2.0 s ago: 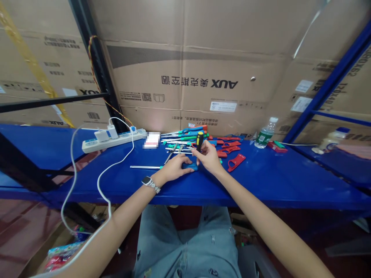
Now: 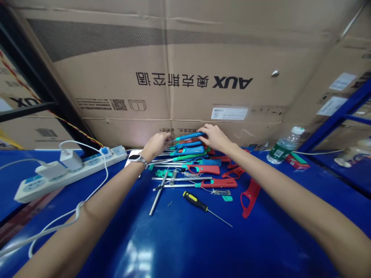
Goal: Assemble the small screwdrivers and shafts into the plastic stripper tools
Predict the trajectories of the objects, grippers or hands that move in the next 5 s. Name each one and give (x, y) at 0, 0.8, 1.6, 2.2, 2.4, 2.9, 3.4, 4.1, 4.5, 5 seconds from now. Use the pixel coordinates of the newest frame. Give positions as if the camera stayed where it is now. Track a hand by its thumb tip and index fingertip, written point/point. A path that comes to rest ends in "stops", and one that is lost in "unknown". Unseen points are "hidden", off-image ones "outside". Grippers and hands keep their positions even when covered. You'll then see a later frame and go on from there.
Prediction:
blue long-nozzle lighter tool: (184, 137) (179, 145) stops
metal shaft with black tip: (158, 193) (158, 193) (157, 180) (168, 162) (173, 166) (174, 163) (180, 147) (188, 160) hidden hidden
metal shaft with wired igniter: hidden hidden (168, 171) (155, 157) (162, 141) (172, 136) (164, 135) (157, 141) (165, 136) (164, 164)
left hand: (171, 142)/(174, 141) (170, 154)/(170, 153) (160, 182)/(155, 186) (158, 158)/(157, 157) (153, 148)/(154, 148) (164, 140)/(164, 141) (156, 138)/(157, 144) (154, 146)/(154, 148) (161, 142)/(162, 144) (160, 171)/(160, 172)
right hand: (200, 138)/(197, 134) (198, 161)/(195, 158) (172, 174)/(178, 178) (171, 158)/(174, 158) (183, 151)/(182, 149) (177, 163)/(183, 157) (184, 157)/(187, 161) (193, 167)/(196, 171) (207, 172)/(202, 163) (201, 173)/(207, 178)

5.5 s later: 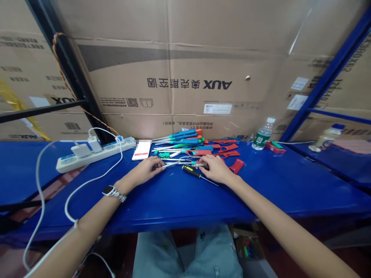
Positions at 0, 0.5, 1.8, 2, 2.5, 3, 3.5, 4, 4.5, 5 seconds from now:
metal shaft with wired igniter: (162, 167) hidden (161, 168) (161, 168) hidden hidden hidden hidden (167, 154) (164, 150)
red plastic handle shell: hidden hidden (235, 152) (234, 150) (207, 166) (183, 187) (177, 184) (174, 185) stops
left hand: (165, 167)/(164, 169) (187, 162)/(186, 163) (227, 158)/(222, 152) (226, 157)/(224, 151) (196, 161)/(193, 165) (175, 182)/(174, 182) (172, 180)/(169, 178) (171, 169)/(171, 167) (172, 152)/(172, 153) (171, 149)/(170, 148)
right hand: (201, 168)/(199, 166) (226, 168)/(217, 166) (234, 156)/(229, 150) (231, 154)/(227, 148) (206, 167)/(202, 162) (187, 180)/(184, 175) (183, 176)/(183, 172) (194, 159)/(191, 161) (189, 161)/(189, 157) (185, 164)/(183, 155)

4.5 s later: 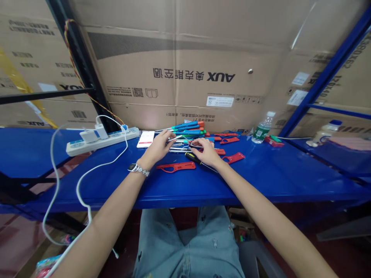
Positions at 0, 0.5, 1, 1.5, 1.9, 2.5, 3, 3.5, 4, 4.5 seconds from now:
metal shaft with wired igniter: (170, 141) (169, 136) (169, 136) (166, 143) (163, 143) (160, 149) (149, 160) (149, 161) (149, 163) (143, 167)
left hand: (176, 139)/(176, 140) (175, 135)/(174, 134) (178, 135)/(177, 133) (171, 142)/(177, 139) (169, 142)/(173, 138) (171, 148)/(173, 146) (162, 159)/(159, 166) (162, 158)/(159, 165) (163, 160)/(159, 165) (167, 164)/(167, 160)
right hand: (191, 149)/(191, 146) (187, 151)/(186, 143) (188, 156)/(180, 152) (189, 148)/(194, 146) (189, 154)/(191, 155) (194, 148)/(192, 156) (185, 156)/(183, 154) (179, 168)/(180, 163) (180, 165)/(180, 167) (178, 165)/(175, 166)

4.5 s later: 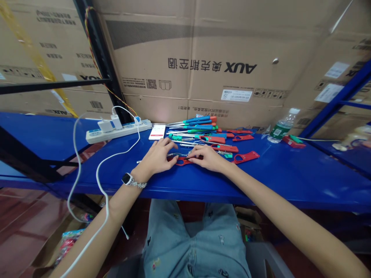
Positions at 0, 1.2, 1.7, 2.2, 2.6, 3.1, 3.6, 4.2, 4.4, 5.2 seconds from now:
left hand: (178, 157)/(178, 153) (184, 166)/(180, 163) (185, 165)/(178, 166) (186, 165)/(184, 168) (187, 164)/(184, 168) (187, 165)/(185, 168) (187, 161)/(184, 162) (192, 157)/(185, 160) (191, 160)/(187, 157) (187, 166)/(182, 168)
right hand: (189, 159)/(185, 160) (194, 168)/(186, 158) (193, 168)/(188, 166) (192, 155)/(188, 153) (190, 152)/(191, 153) (193, 161)/(190, 160) (193, 160)/(189, 158) (192, 161)/(191, 160) (193, 161)/(191, 160) (195, 163)/(192, 162)

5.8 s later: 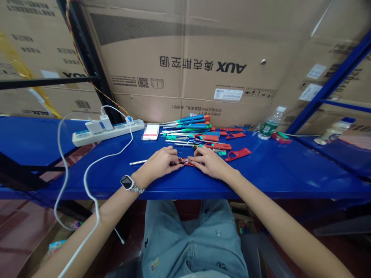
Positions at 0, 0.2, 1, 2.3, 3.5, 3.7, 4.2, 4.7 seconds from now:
red plastic handle shell: (185, 162) (185, 161) (187, 160) (181, 159) stops
left hand: (184, 165)/(175, 169) (183, 164)/(175, 168) (187, 162)/(187, 163) (182, 164)/(180, 153) (173, 157)/(176, 156) (173, 157)/(175, 158) (171, 157)/(172, 161) (165, 162)/(170, 165)
right hand: (191, 163)/(186, 160) (191, 165)/(184, 158) (194, 163)/(189, 150) (191, 154)/(190, 155) (180, 157)/(178, 159) stops

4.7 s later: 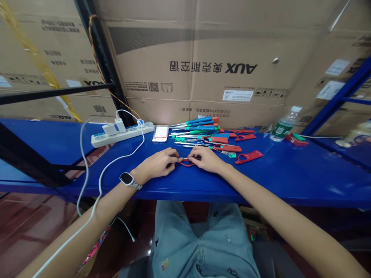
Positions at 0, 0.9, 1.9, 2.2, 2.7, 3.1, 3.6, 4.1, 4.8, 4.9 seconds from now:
right hand: (190, 158)/(188, 161) (189, 161)/(188, 163) (189, 161)/(190, 163) (189, 161)/(190, 163) (189, 161)/(188, 163) (189, 160)/(188, 163) (188, 160)/(188, 163) (188, 160)/(188, 162) (192, 159)/(184, 155) (194, 158)/(184, 154)

